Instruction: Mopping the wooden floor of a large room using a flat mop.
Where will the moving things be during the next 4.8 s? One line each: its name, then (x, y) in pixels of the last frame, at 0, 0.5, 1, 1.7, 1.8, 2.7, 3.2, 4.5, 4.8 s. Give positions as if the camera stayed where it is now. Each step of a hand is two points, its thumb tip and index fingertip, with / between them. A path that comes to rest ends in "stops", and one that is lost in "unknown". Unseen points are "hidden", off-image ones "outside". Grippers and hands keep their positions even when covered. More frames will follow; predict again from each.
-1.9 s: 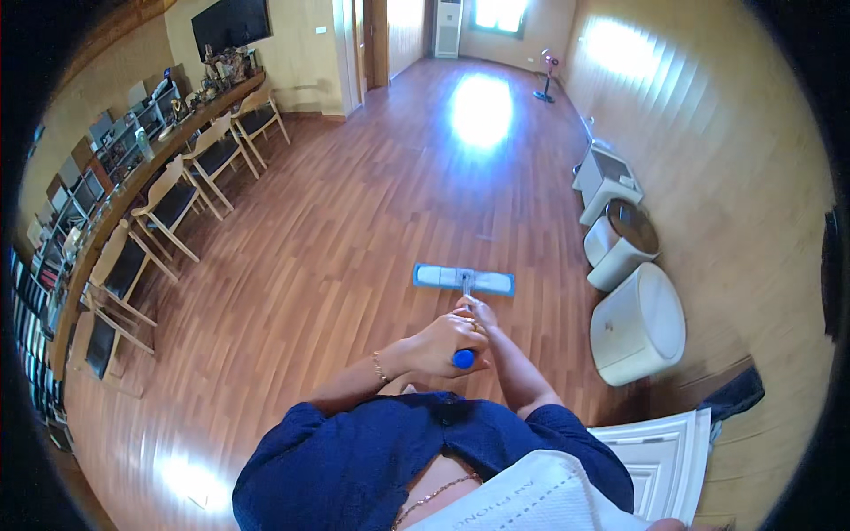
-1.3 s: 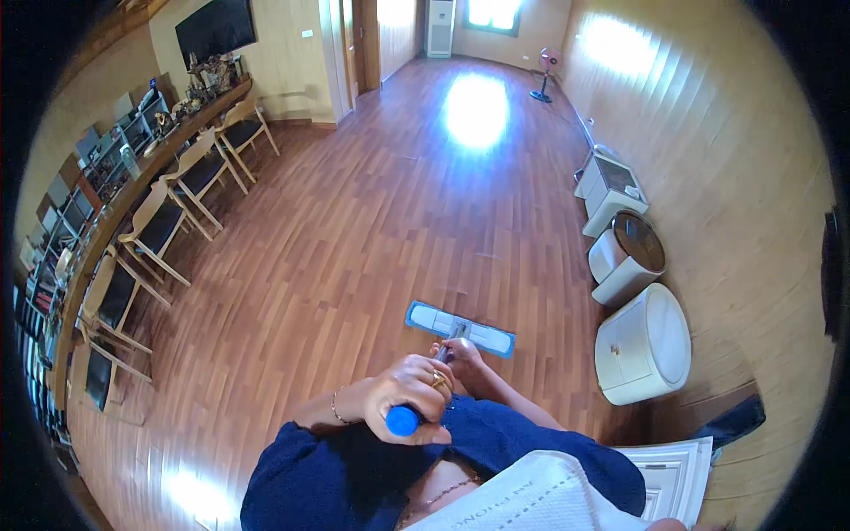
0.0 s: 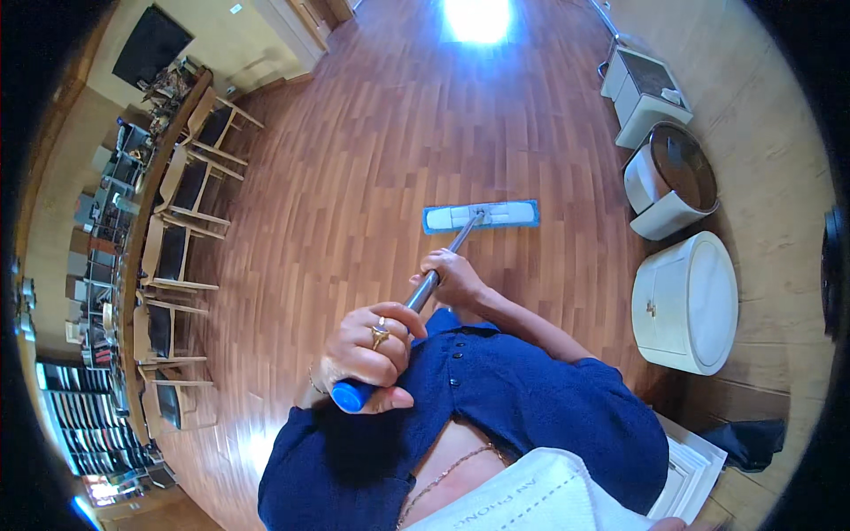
blue flat mop with metal handle: (461, 239) (462, 150) (459, 107) (474, 79) (487, 74) (497, 20) (523, 13) outside outside
left hand: (420, 407)/(381, 384) (461, 230)/(448, 223) (425, 159)/(419, 151) (461, 110)/(458, 106) (477, 105)/(474, 102) (469, 13)/(455, 12) (493, 12)/(494, 7) outside outside
right hand: (412, 280)/(429, 282) (448, 193)/(458, 188) (444, 146)/(445, 147) (471, 115)/(470, 116) (481, 113)/(480, 112) (464, 54)/(470, 58) (504, 41)/(511, 41) (466, 15)/(470, 14) (483, 2)/(489, 3)

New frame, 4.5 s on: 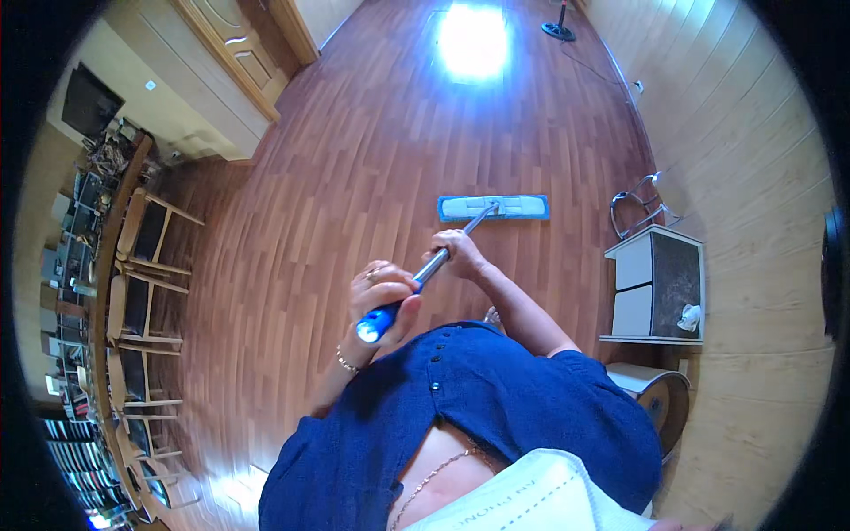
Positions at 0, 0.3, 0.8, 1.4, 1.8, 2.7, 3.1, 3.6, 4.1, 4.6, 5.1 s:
blue flat mop with metal handle: (470, 227) (516, 189) (550, 175) (540, 115) (528, 66) (529, 29) (532, 24) (528, 12) outside outside outside
left hand: (421, 298)/(410, 298) (516, 238)/(505, 232) (580, 243)/(561, 230) (565, 146)/(555, 140) (560, 61)/(537, 55) (551, 3)/(537, 1) (550, 12)/(543, 10) outside outside outside outside
right hand: (430, 258)/(437, 255) (472, 219)/(483, 218) (494, 219)/(503, 221) (508, 155)/(517, 154) (496, 114)/(506, 119) (502, 79)/(504, 79) (512, 64)/(510, 63) (503, 47)/(506, 47) (500, 28)/(504, 27) (492, 19)/(495, 21) (494, 9)/(497, 11)

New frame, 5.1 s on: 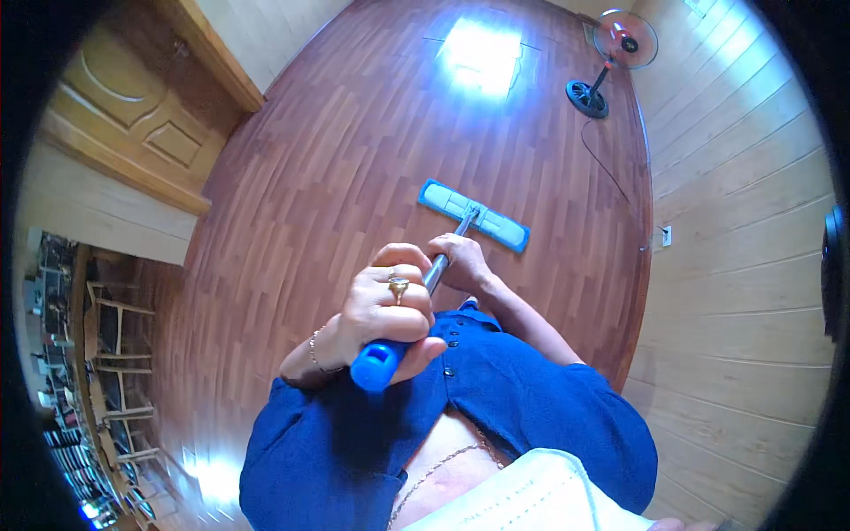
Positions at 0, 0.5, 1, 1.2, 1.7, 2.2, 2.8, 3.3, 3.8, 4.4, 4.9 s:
blue flat mop with metal handle: (462, 230) (507, 107) (559, 125) (541, 90) (537, 26) (534, 16) outside outside outside outside outside
left hand: (449, 344)/(416, 338) (516, 131)/(506, 126) (610, 152)/(580, 135) (570, 100)/(552, 96) (568, 27)/(555, 20) (564, 5)/outside outside outside outside outside outside
right hand: (423, 262)/(433, 260) (465, 156)/(474, 157) (486, 163)/(494, 169) (487, 130)/(496, 135) (516, 68)/(521, 69) (510, 58)/(519, 61) (529, 30)/(535, 31) (528, 12)/(534, 17) (533, 8)/(539, 10) outside outside

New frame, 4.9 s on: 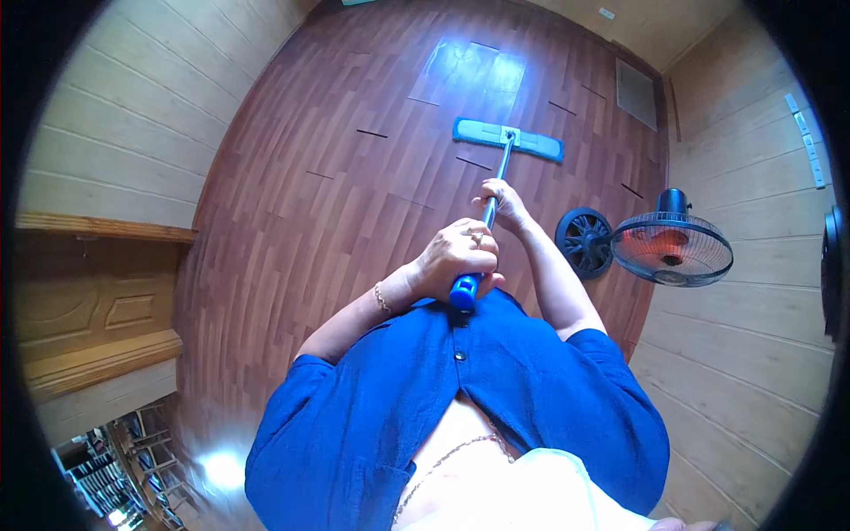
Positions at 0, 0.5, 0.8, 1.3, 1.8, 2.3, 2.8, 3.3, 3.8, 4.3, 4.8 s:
blue flat mop with metal handle: (501, 174) (523, 115) (523, 100) (531, 35) outside outside outside outside outside outside outside
left hand: (498, 280)/(483, 274) (528, 198)/(515, 189) (541, 182)/(517, 173) (554, 74)/(546, 64) outside outside outside outside outside outside unknown
right hand: (475, 204)/(486, 202) (493, 156)/(504, 151) (485, 146)/(498, 143) (508, 80)/(518, 78) (515, 33)/(529, 35) (518, 1)/(526, 3) outside outside outside outside outside

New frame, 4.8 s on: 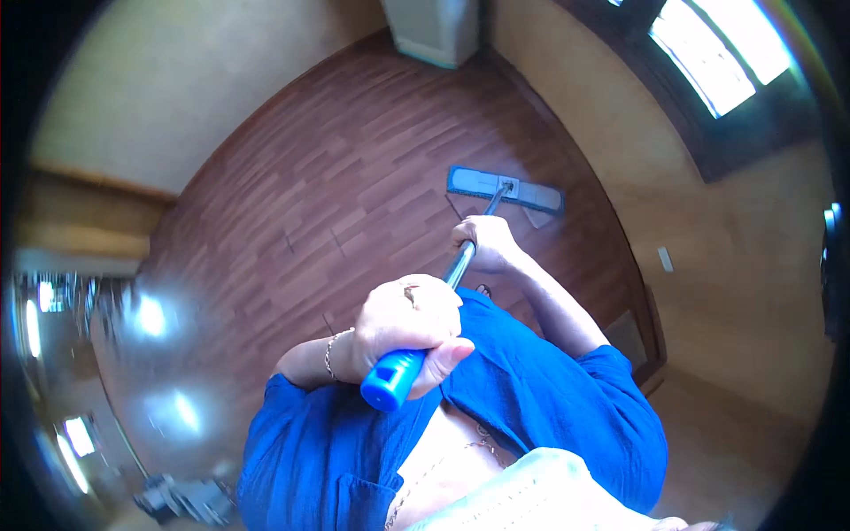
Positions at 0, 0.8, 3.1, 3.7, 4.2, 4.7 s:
blue flat mop with metal handle: (491, 208) (220, 358) (160, 379) (160, 400) (161, 392) (151, 391)
left hand: (473, 348)/(443, 353) (235, 417)/(221, 415) (143, 365)/(145, 371) (144, 389)/(149, 397) (151, 383)/(153, 388) (135, 381)/(137, 385)
right hand: (457, 258)/(460, 249) (278, 352)/(276, 346) (190, 369)/(185, 364) (182, 390)/(181, 385) (183, 385)/(183, 379) (177, 385)/(172, 381)

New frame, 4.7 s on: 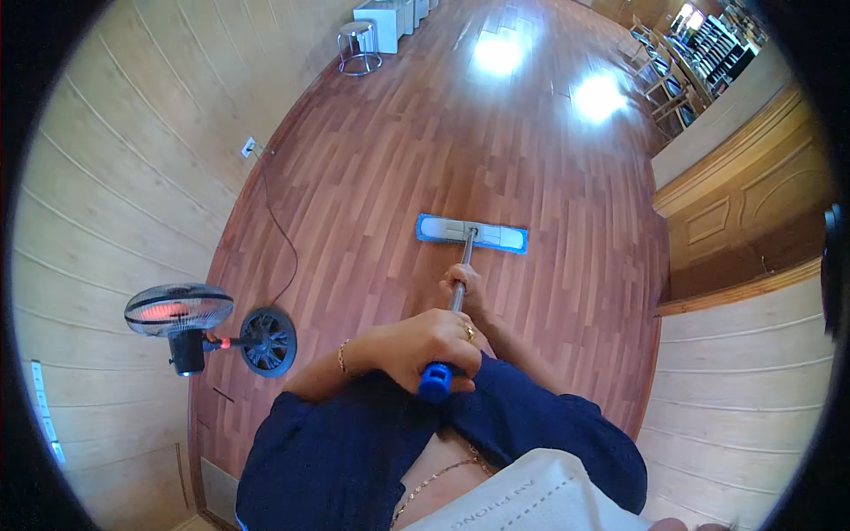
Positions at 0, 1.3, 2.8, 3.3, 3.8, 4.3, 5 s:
blue flat mop with metal handle: (466, 258) (517, 113) (533, 47) (537, 43) (527, 32) (520, 17) (527, 22)
left hand: (471, 389)/(460, 374) (542, 139)/(535, 134) (552, 41)/(545, 37) (555, 41)/(546, 35) (545, 34)/(539, 31) (534, 7)/(528, 5) (536, 20)/(533, 17)
right hand: (442, 284)/(454, 284) (497, 148)/(506, 146) (507, 76)/(512, 77) (513, 68)/(521, 71) (512, 58)/(519, 57) (504, 43)/(512, 45) (509, 43)/(516, 43)

